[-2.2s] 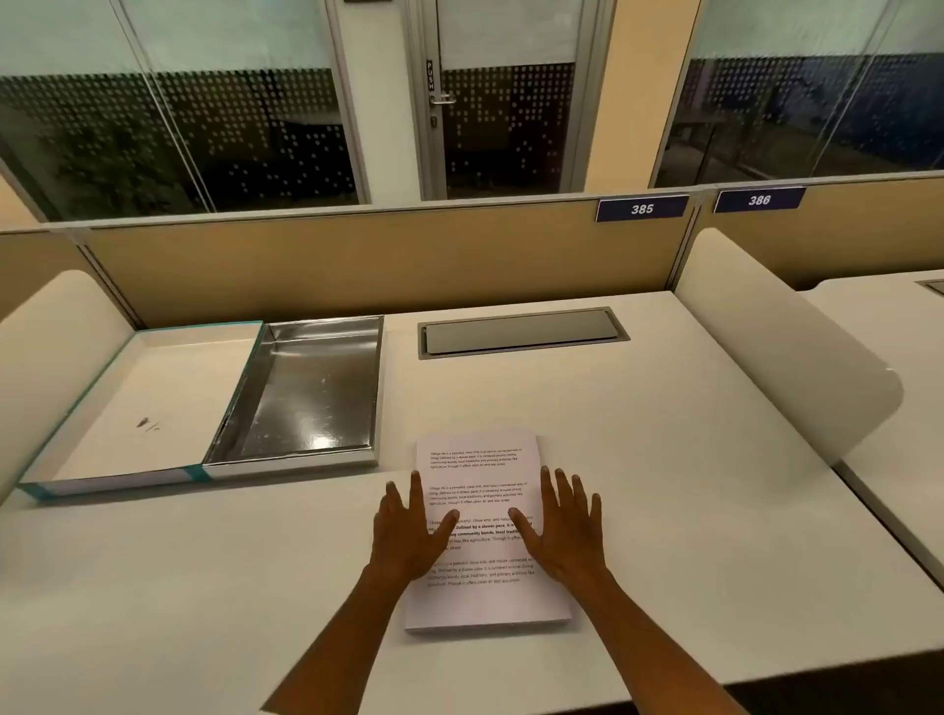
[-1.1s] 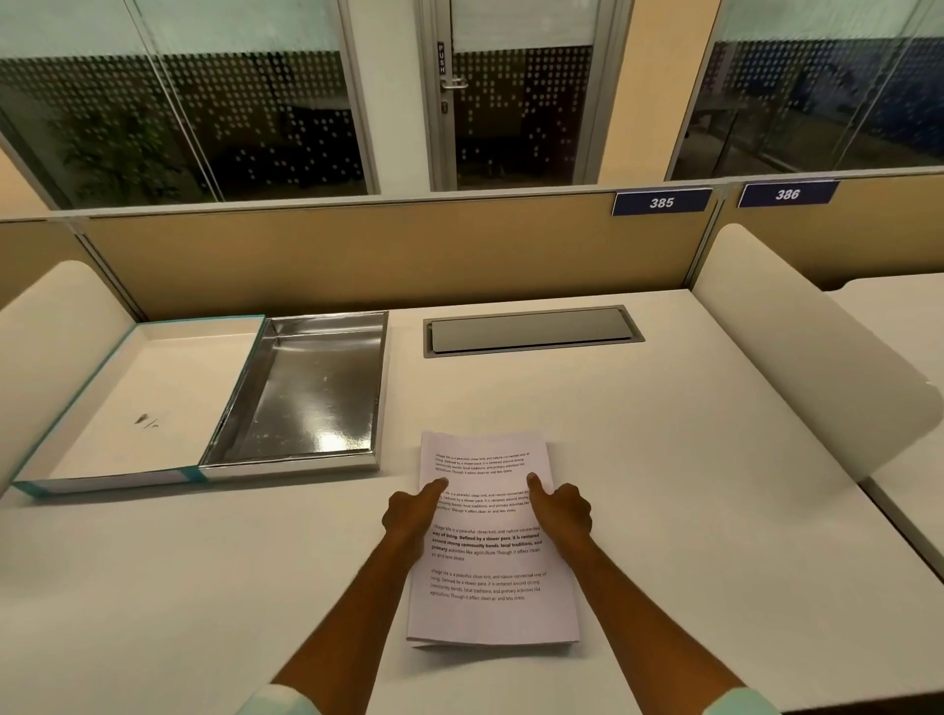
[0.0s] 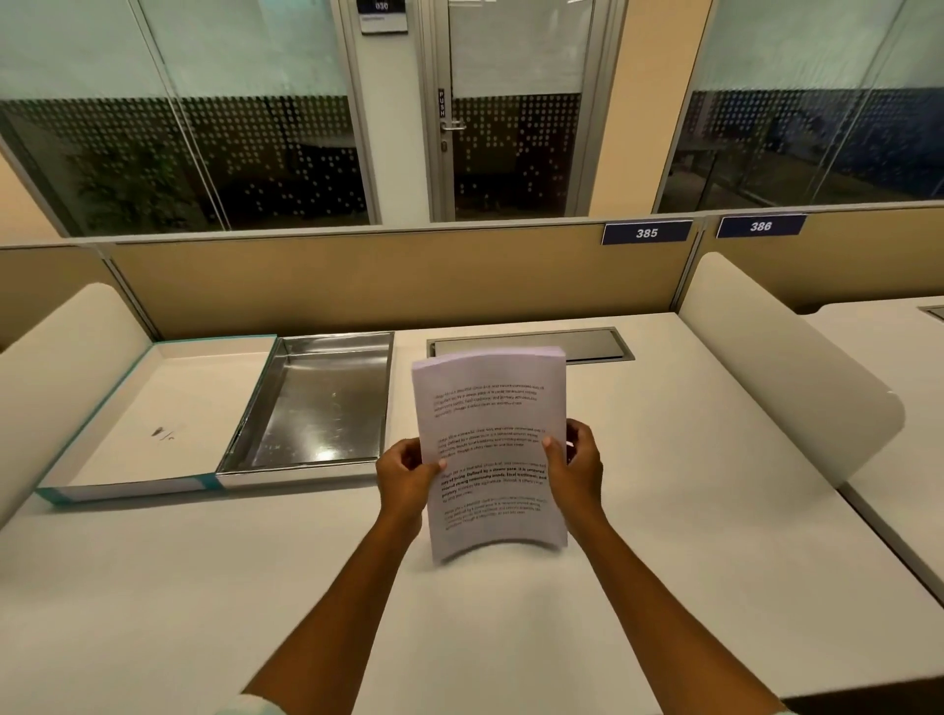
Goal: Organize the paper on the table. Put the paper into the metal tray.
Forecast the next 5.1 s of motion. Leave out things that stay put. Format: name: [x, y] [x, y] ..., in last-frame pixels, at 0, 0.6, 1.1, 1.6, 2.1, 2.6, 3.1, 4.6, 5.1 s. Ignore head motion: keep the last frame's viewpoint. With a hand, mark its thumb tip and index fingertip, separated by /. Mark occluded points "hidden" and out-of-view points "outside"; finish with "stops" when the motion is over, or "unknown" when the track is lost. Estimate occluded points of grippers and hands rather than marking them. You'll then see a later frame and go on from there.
stack of printed paper: [494, 456] [502, 479] [503, 478] [501, 465] [477, 467] [387, 439] [319, 402] [313, 401] [310, 400]
left hand: [444, 464]/[436, 450] [431, 399]/[447, 418] [440, 418]/[447, 416] [437, 484]/[434, 465] [419, 471]/[418, 462] [326, 440]/[332, 440] [269, 403]/[270, 410] unknown
right hand: [548, 436]/[559, 424] [585, 403]/[578, 395] [583, 406]/[571, 405] [562, 482]/[563, 459] [538, 466]/[536, 450] [444, 434]/[436, 425] [371, 396]/[365, 395] [333, 396]/[372, 410] unknown

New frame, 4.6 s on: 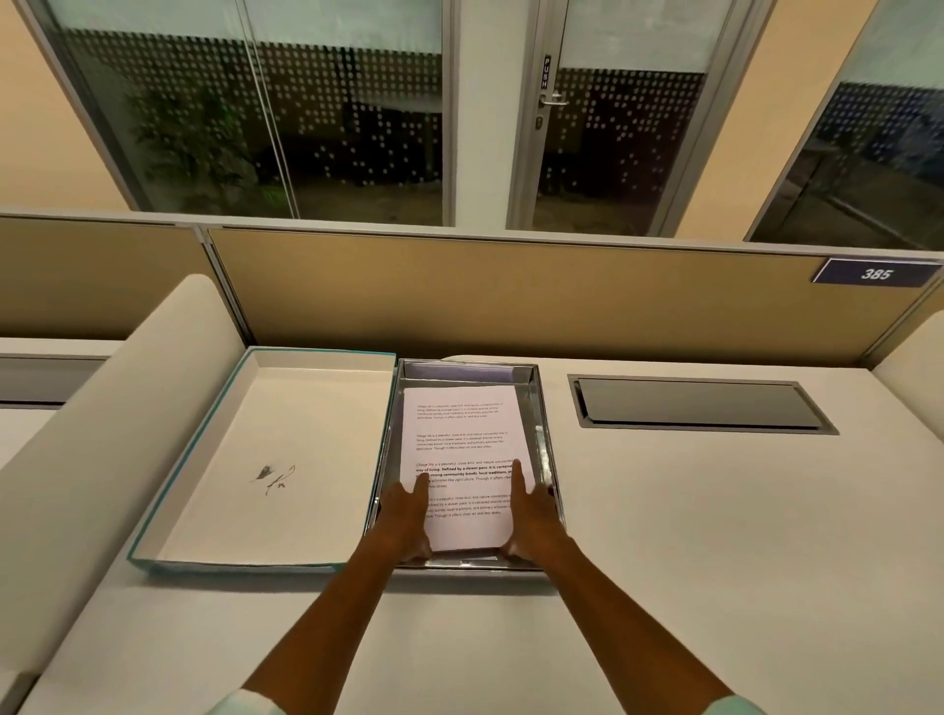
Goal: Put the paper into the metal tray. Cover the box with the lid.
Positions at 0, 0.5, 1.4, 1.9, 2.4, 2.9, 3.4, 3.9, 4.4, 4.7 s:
teal and white box lid: [283, 457] [283, 457] [283, 457] [281, 461] [270, 439] [419, 412] [460, 444] [469, 451] stops

